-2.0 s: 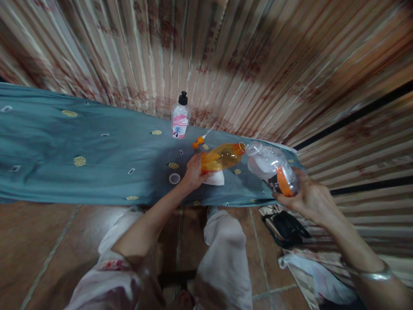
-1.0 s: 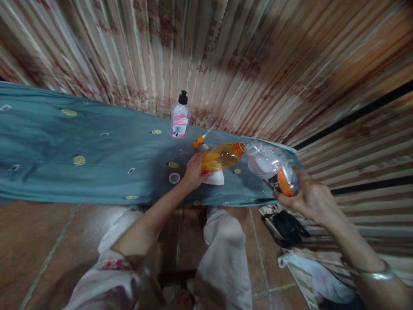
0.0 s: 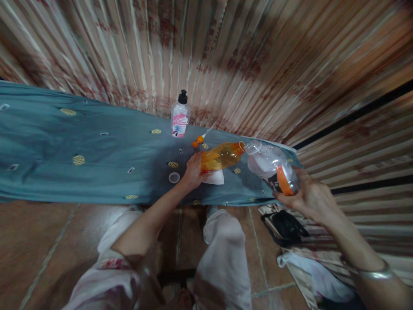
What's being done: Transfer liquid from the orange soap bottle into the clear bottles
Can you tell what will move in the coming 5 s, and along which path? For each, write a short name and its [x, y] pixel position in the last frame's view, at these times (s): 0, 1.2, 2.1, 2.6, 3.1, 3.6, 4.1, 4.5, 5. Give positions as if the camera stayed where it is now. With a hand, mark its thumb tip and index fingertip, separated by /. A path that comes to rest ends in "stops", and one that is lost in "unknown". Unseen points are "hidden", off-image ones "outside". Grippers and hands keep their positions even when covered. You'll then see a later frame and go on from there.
large clear bottle with orange and black label: [273, 168] [258, 177] [261, 182] [271, 182] [273, 178] [275, 181] [278, 178] stops
right hand: [275, 189]/[286, 170] [250, 194]/[261, 184] [258, 200]/[264, 185] [271, 202]/[279, 177] [274, 198]/[285, 173] [275, 201]/[282, 176] [280, 197]/[289, 174] [282, 199]/[292, 174] [285, 199]/[293, 173]

